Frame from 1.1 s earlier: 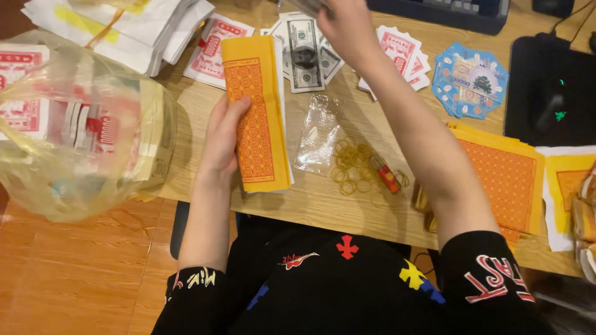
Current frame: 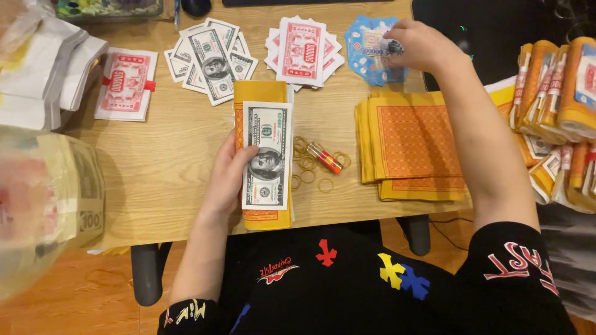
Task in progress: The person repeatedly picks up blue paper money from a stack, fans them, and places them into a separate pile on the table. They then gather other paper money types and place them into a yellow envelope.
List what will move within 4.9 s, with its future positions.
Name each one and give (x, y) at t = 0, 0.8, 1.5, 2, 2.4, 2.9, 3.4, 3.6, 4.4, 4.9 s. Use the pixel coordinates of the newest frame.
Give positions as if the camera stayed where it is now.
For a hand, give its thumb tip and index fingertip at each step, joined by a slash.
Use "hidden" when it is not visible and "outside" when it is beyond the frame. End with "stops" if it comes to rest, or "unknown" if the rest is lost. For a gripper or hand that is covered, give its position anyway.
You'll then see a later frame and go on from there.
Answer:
folded yellow and orange paper bundle: (264, 154) (257, 152) (257, 152) (243, 148) (244, 146) (246, 143) (277, 164) (274, 165) (233, 145) (264, 172)
hundred-dollar paper note: (266, 155) (257, 155) (255, 157) (243, 155) (243, 152) (246, 147) (278, 166) (276, 167) (244, 151) (257, 175)
blue paper money note: (378, 48) (380, 43) (288, 176) (275, 178) (278, 179) (284, 177) hidden hidden hidden (291, 226)
red and white paper money note: (302, 49) (302, 49) (302, 49) (302, 49) (298, 54) (299, 39) (311, 167) (308, 169) (275, 145) (269, 178)
left hand: (256, 148)/(259, 126) (251, 146)/(250, 123) (246, 146)/(247, 123) (232, 147)/(231, 127) (233, 145)/(230, 127) (232, 143)/(229, 120) (266, 158)/(253, 128) (261, 161)/(252, 130) (233, 147)/(214, 133) (251, 153)/(259, 139)
right hand: (390, 64)/(386, 37) (398, 22)/(392, 10) (268, 148)/(286, 153) (322, 37)/(332, 60) (300, 56)/(325, 47) (306, 29)/(311, 25) (301, 160)/(277, 156) (299, 163)/(277, 160) (314, 168)/(318, 129) (314, 250)/(277, 188)

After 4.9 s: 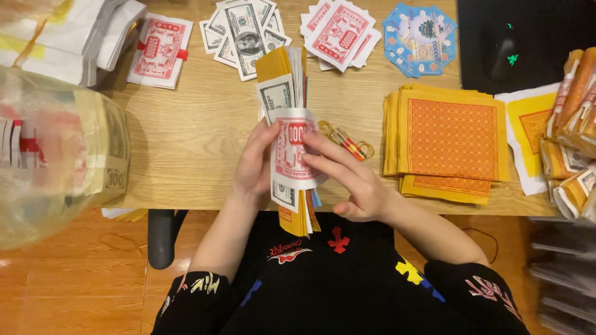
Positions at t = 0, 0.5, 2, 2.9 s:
folded yellow and orange paper bundle: (291, 141) (303, 129) (259, 105) (305, 132)
hundred-dollar paper note: (283, 144) (305, 138) (262, 113) (303, 140)
red and white paper money note: (296, 147) (309, 145) (276, 120) (314, 149)
left hand: (278, 124)/(286, 112) (293, 130)/(285, 98) (249, 109)/(251, 86) (296, 135)/(304, 121)
right hand: (337, 220)/(304, 156) (329, 128)/(323, 117) (307, 140)/(308, 137) (319, 123)/(317, 122)

